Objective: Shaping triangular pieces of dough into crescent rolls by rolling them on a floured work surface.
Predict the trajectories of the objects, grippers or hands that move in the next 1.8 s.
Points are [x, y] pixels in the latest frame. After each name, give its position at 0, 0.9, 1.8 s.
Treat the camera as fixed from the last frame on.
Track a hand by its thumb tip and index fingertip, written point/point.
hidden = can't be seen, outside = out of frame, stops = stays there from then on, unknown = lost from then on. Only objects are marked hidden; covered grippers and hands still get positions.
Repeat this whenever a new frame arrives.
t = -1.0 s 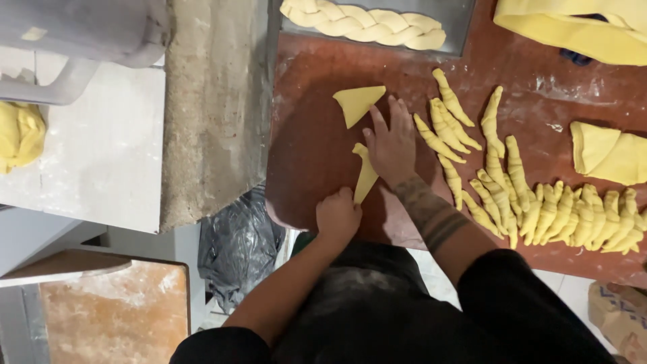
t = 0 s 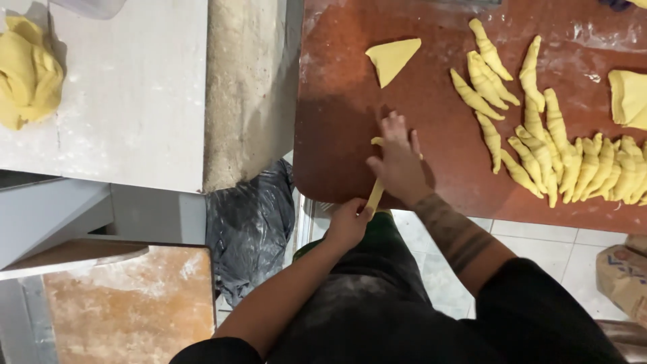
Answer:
yellow dough triangle piece: [380, 182] [390, 157] [393, 155]
left hand: [372, 209]/[369, 206] [382, 188]/[380, 192] [391, 186]/[376, 187]
right hand: [367, 157]/[388, 119] [379, 115]/[417, 81] [435, 135]/[430, 115]

